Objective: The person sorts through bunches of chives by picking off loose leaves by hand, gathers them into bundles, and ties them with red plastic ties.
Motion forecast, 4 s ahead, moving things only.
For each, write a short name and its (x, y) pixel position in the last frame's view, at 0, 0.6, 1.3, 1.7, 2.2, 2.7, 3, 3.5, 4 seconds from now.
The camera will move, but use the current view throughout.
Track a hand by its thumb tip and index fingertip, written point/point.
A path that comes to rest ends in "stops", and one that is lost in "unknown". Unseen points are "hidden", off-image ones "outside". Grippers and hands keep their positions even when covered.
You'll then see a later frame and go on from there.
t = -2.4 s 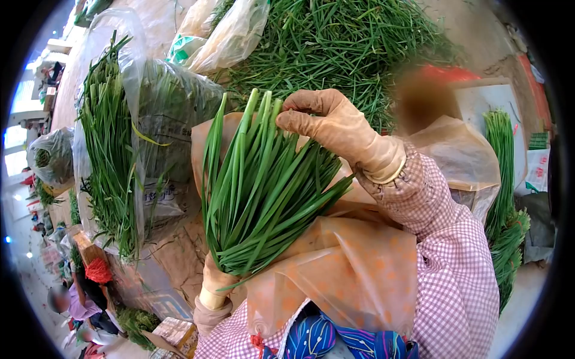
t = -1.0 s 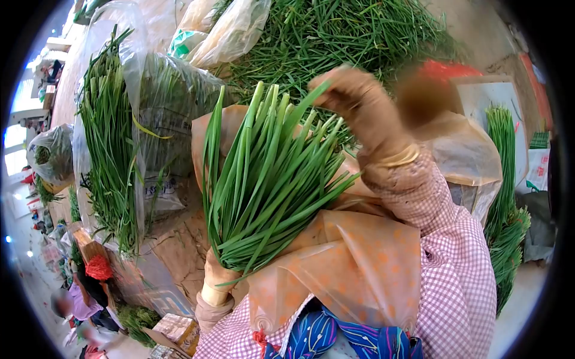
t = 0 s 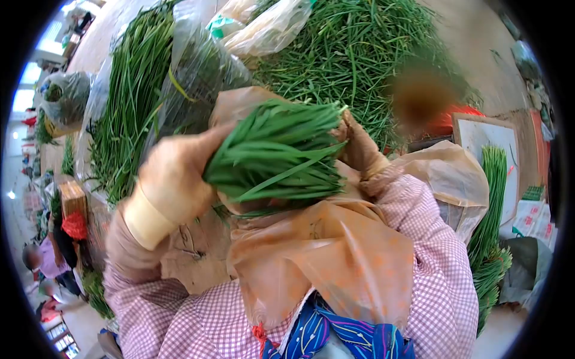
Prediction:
bunch of green chives: (277, 153) (286, 138) (297, 160) (295, 163) (309, 125) (313, 85) (298, 163) (289, 176) (305, 170)
left hand: (225, 175)/(229, 126) (206, 176)/(229, 137) (234, 213)/(231, 179) (221, 198)/(229, 177) (241, 91)/(297, 72) (222, 92)/(259, 56) (231, 224)/(244, 199) (190, 148)/(186, 121) (299, 95)/(296, 97)
right hand: (348, 106)/(327, 115) (342, 95)/(307, 95) (379, 93)/(370, 93) (359, 131)/(351, 133) (347, 120)/(340, 126) (331, 116)/(307, 125) (319, 92)/(285, 93) (329, 87)/(290, 92) (348, 89)/(306, 89)

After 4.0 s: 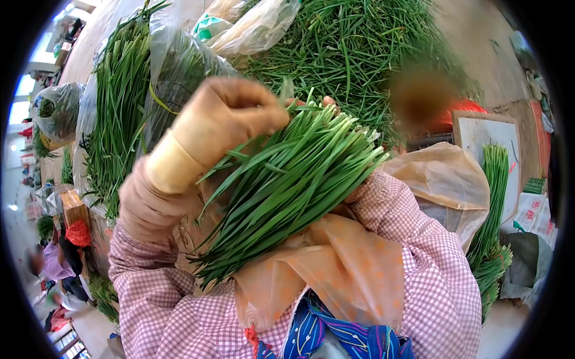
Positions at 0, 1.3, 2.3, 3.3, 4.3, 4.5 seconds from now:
bunch of green chives: (292, 184) (314, 190) (316, 186) (306, 182) (303, 188) (303, 189)
left hand: (278, 110)/(276, 111) (324, 189)/(327, 148) (309, 171)/(315, 141) (270, 155)/(294, 150) (236, 162)/(268, 143) (236, 164)/(275, 145)
right hand: (336, 94)/(290, 97) (326, 136)/(337, 113) (345, 138)/(348, 125) (360, 192)/(361, 183) (376, 166)/(378, 148) (369, 176)/(367, 165)

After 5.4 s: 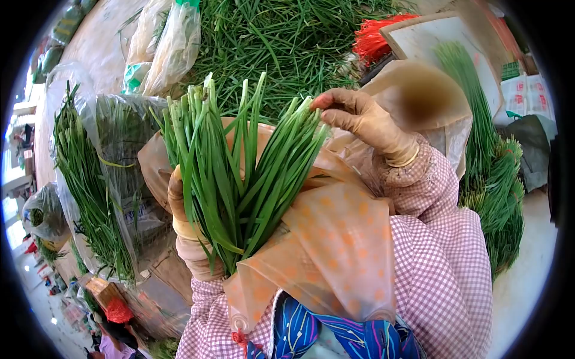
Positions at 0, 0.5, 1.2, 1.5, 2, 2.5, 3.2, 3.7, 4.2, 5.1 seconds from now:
bunch of green chives: (238, 175) (238, 171) (232, 170) (234, 172) (238, 173) (227, 170) (233, 170) (223, 165) (222, 173) (243, 180)
left hand: (179, 178)/(204, 154) (174, 180)/(199, 153) (208, 169)/(219, 130) (236, 163)/(223, 110) (206, 142)/(232, 112) (181, 150)/(212, 116) (190, 156)/(218, 120) (173, 152)/(205, 105) (182, 158)/(204, 118) (172, 166)/(195, 138)
right hand: (323, 109)/(314, 104) (349, 73)/(340, 85) (256, 88)/(238, 79) (253, 102)/(251, 85) (291, 100)/(271, 87) (260, 115)/(254, 82) (250, 101)/(244, 94) (340, 42)/(325, 51) (233, 111)/(228, 80) (244, 111)/(242, 102)

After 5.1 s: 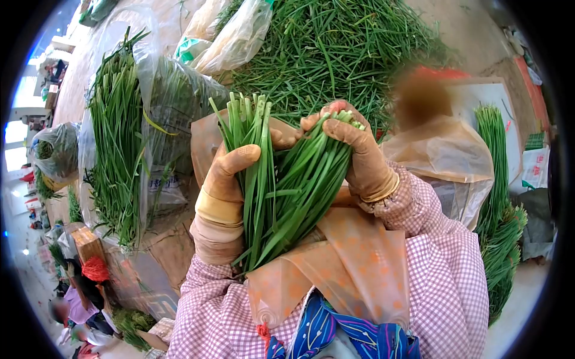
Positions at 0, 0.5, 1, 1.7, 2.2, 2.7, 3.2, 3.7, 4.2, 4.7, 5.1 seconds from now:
bunch of green chives: (307, 184) (341, 148) (394, 90) (404, 108) (415, 123) (421, 107) (427, 122) (429, 131) (420, 132) (421, 129) (426, 135)
smaller bunch of green chives: (253, 175) (176, 202) (290, 211) (283, 209) stops
left hand: (256, 150)/(277, 131) (107, 163)/(132, 109) (313, 213)/(308, 169) (260, 98)/(266, 93) (312, 89)/(316, 88) (272, 68)/(282, 68) (292, 54)/(303, 60) (379, 98)/(360, 99) (316, 23)/(322, 35) (308, 68)/(310, 71) (374, 124)/(361, 124)
right hand: (330, 124)/(326, 114) (427, 39)/(413, 30) (468, 51)/(467, 51) (493, 72)/(488, 76) (510, 79)/(510, 96) (515, 92)/(508, 96) (522, 99)/(519, 93) (515, 89)/(515, 96) (516, 93)/(515, 96) (521, 92)/(520, 98) (519, 96)/(519, 91)

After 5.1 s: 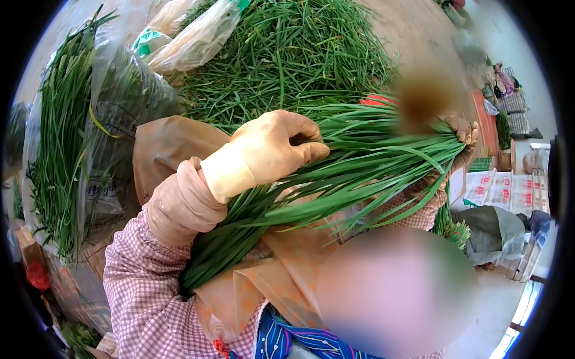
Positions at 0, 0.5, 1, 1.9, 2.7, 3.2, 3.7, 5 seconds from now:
left hand: (328, 151)/(313, 150) (327, 171)/(331, 172) (368, 135)/(362, 150) (310, 141)/(297, 136) (310, 129)/(309, 114) (259, 72)/(264, 73) (293, 109)/(291, 118) (287, 125)/(294, 116)
right hand: (474, 133)/(475, 129) (472, 130)/(470, 134) (467, 124)/(464, 126) unknown

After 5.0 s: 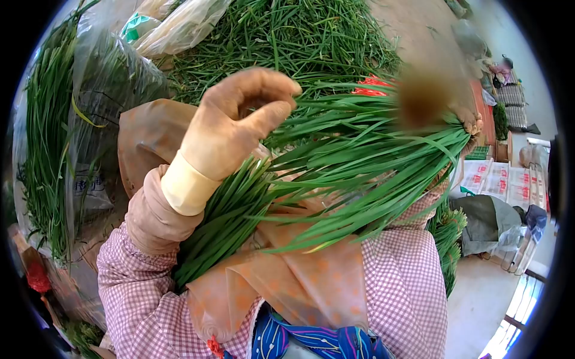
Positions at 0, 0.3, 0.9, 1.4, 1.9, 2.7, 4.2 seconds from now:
bunch of green chives: hidden (372, 152) (370, 155) (381, 162) (376, 167) (367, 147) (284, 31)
left hand: (286, 104)/(294, 94) (280, 100)/(286, 131) (275, 154)/(273, 149) (335, 158)/(323, 161) (295, 121)/(294, 140) (284, 82)/(285, 101) (273, 188)/(297, 137)

